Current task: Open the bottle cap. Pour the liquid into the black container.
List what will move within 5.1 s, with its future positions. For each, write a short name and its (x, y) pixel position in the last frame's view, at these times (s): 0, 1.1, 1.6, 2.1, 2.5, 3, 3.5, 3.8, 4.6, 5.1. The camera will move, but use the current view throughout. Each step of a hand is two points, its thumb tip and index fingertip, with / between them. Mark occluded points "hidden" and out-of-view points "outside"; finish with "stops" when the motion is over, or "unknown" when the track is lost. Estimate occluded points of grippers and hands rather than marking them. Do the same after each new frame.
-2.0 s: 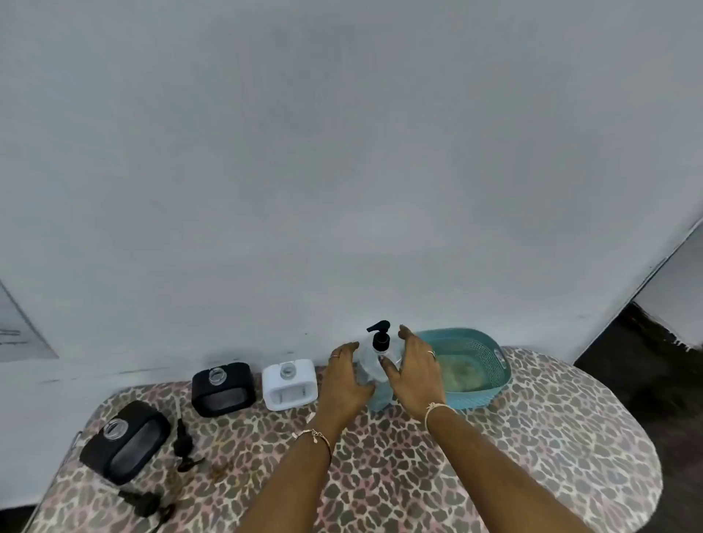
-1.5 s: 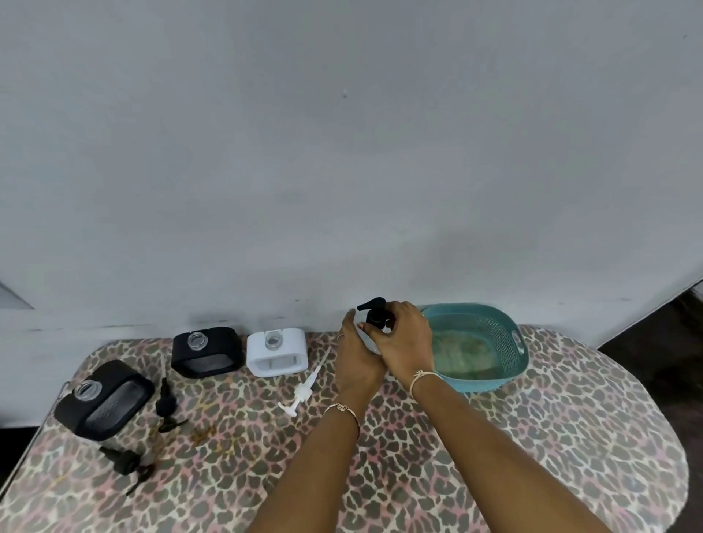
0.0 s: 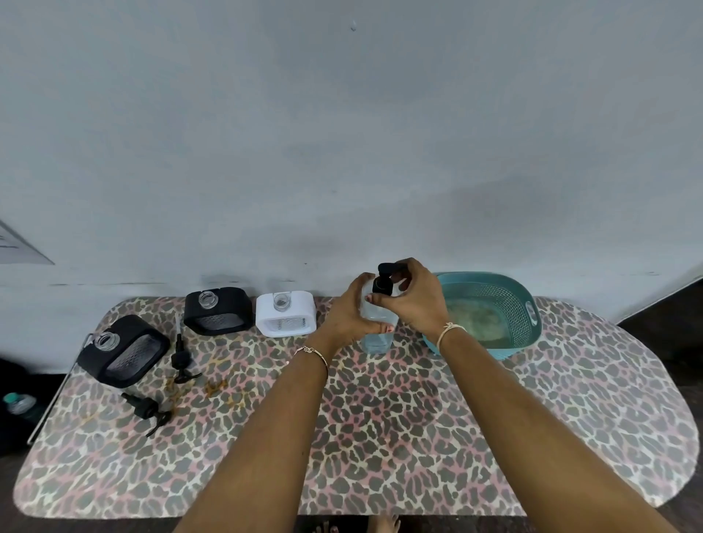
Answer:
clear plastic bottle: (378, 322) (378, 320) (380, 316) (379, 319) (376, 325) (377, 331) (378, 327) (377, 321) (378, 317) (367, 311)
black pump head with long tube: (386, 279) (387, 277) (400, 236) (431, 199) (498, 197) (579, 331) (480, 411) (464, 399) (455, 374) (455, 374)
left hand: (391, 327)/(374, 278) (395, 329)/(368, 271) (394, 332)/(366, 269) (393, 328)/(362, 274) (388, 323)/(368, 287) (372, 341)/(378, 301) (378, 349)/(368, 298) (383, 337)/(361, 287) (400, 329)/(372, 283) (394, 331)/(348, 283)
right hand: (366, 296)/(385, 269) (376, 293)/(379, 282) (387, 254)/(392, 220) (413, 216)/(423, 151) (470, 206)/(511, 141) (554, 322)/(607, 310) (456, 399)/(473, 414) (441, 389)/(455, 401) (391, 359)/(415, 341) (349, 335)/(381, 312)

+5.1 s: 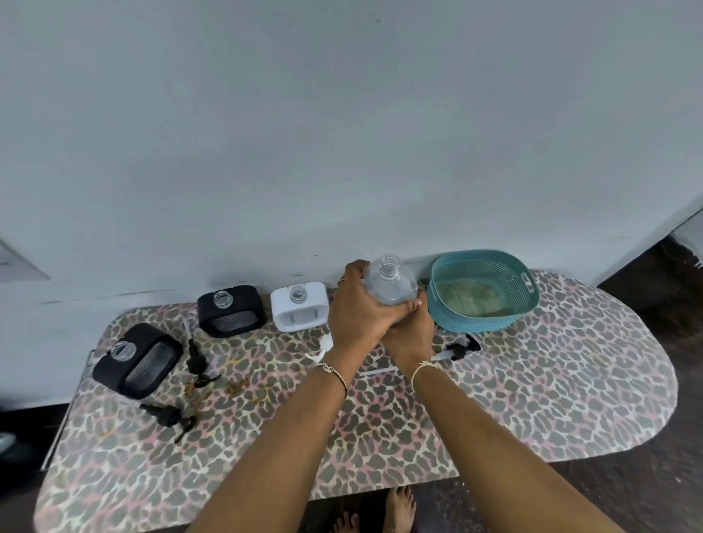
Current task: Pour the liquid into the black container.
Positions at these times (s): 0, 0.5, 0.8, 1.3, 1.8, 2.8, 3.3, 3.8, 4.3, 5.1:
clear plastic bottle: (390, 290) (353, 299) (291, 319) (220, 344) (221, 344) (250, 356) (275, 353) (288, 350) (306, 356) (325, 358)
black square dispenser container: (137, 360) (137, 360) (137, 360) (145, 349) (156, 348) (202, 354) (223, 349) (238, 344) (255, 352) (268, 357)
left hand: (421, 304)/(370, 265) (386, 311)/(325, 267) (300, 332)/(253, 289) (135, 372)/(91, 357) (140, 374)/(114, 358) (196, 385)/(163, 370) (221, 381)/(182, 356) (237, 371)/(199, 348) (258, 380)/(226, 359) (279, 385)/(249, 366)
right hand: (373, 316)/(400, 292) (348, 312)/(367, 296) (273, 336)/(302, 307) (192, 368)/(233, 321) (193, 369)/(232, 320) (240, 380)/(256, 325) (275, 378)/(280, 321) (296, 373)/(295, 318) (314, 371)/(310, 325) (335, 363)/(319, 324)

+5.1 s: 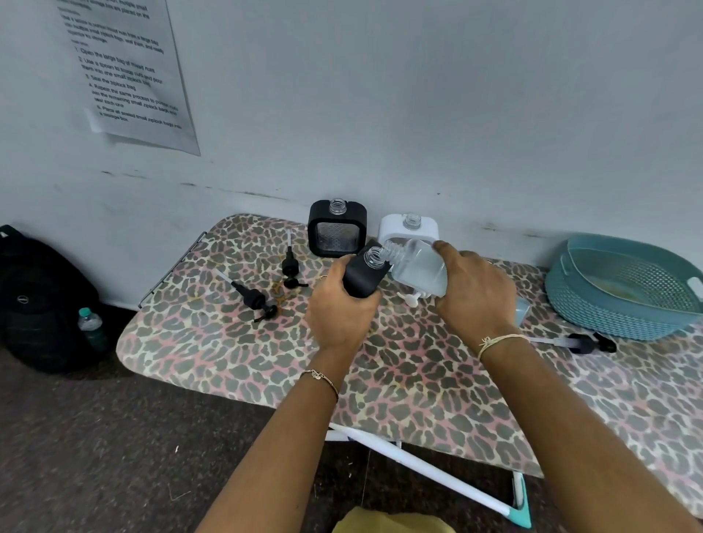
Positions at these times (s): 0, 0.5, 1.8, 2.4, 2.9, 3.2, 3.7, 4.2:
clear plastic bottle: (437, 277) (440, 284) (458, 296) (453, 296) (448, 294) (447, 294) (443, 294) (441, 293)
black square dispenser container: (366, 274) (369, 283) (381, 297) (378, 297) (374, 298) (373, 300) (369, 307) (367, 305)
left hand: (380, 288)/(357, 257) (382, 297)/(361, 268) (395, 309)/(374, 285) (391, 307)/(371, 283) (387, 309)/(362, 281) (388, 308)/(362, 284) (384, 311)/(361, 280) (378, 304)/(358, 279)
right hand: (447, 286)/(442, 235) (454, 294)/(443, 246) (472, 302)/(457, 257) (461, 304)/(452, 259) (462, 299)/(449, 261) (461, 298)/(448, 261) (461, 296)/(446, 259) (455, 299)/(442, 258)

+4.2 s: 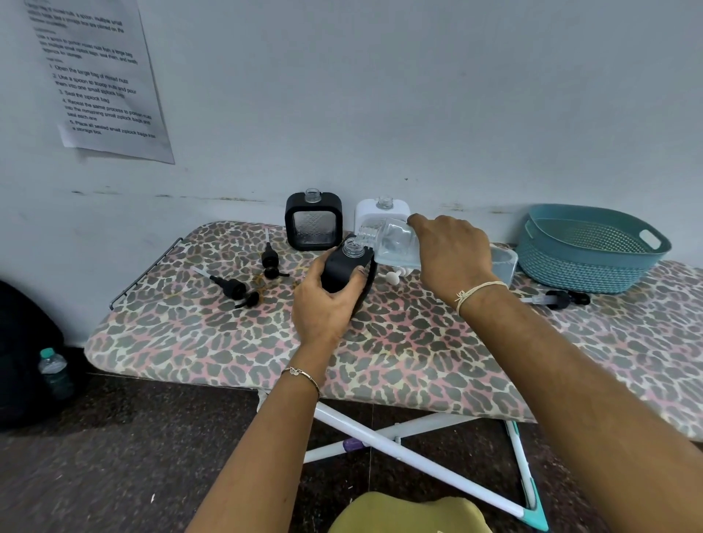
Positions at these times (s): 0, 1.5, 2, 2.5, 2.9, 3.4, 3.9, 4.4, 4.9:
right hand: (432, 253)/(415, 216) (425, 254)/(415, 218) (426, 254)/(415, 218) (432, 248)/(417, 217) (431, 246)/(416, 216) (431, 252)/(415, 219) (433, 253)/(419, 220) (428, 258)/(421, 229) (424, 269)/(427, 236)

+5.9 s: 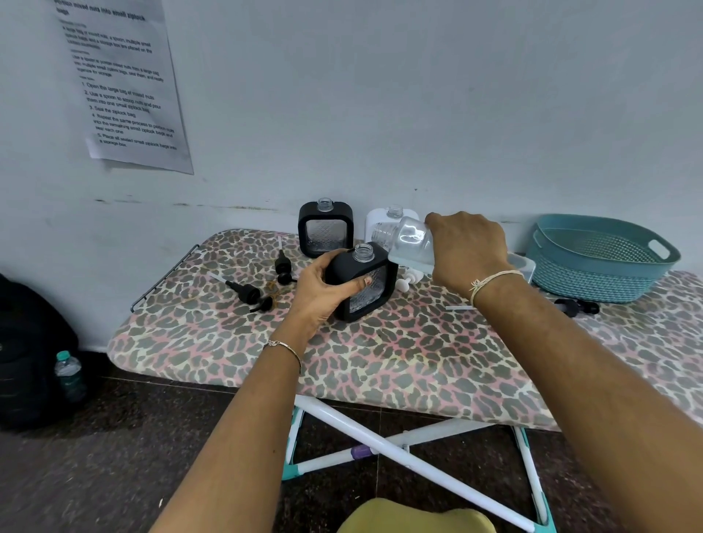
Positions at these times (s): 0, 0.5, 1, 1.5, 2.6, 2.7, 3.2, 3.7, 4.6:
right hand: (444, 252)/(431, 221) (441, 248)/(430, 222) (442, 250)/(429, 223) (441, 246)/(429, 222) (441, 245)/(429, 222) (441, 244)/(429, 221) (445, 256)/(434, 231) stops

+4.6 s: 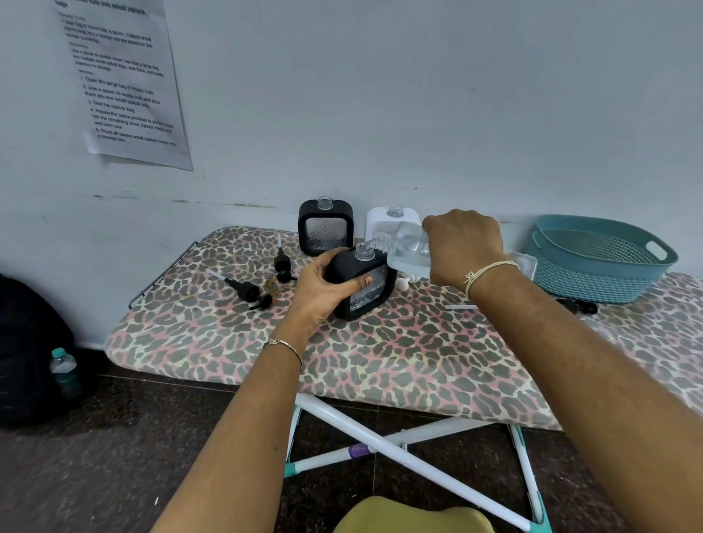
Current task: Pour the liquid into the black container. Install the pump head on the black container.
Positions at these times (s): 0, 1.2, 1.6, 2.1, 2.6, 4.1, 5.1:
clear plastic bottle: (428, 252) (426, 249) (427, 249) (426, 252) (425, 263) (477, 285) (484, 285)
left hand: (369, 281)/(351, 252) (368, 281)/(350, 252) (369, 281)/(350, 251) (369, 281)/(350, 251) (367, 276)/(348, 250) (366, 277)/(356, 252) (364, 278)/(337, 257)
right hand: (444, 252)/(432, 234) (442, 250)/(431, 235) (443, 249)/(432, 234) (444, 252)/(432, 236) (437, 276)/(433, 244) (446, 289)/(494, 266) (456, 304)/(507, 277)

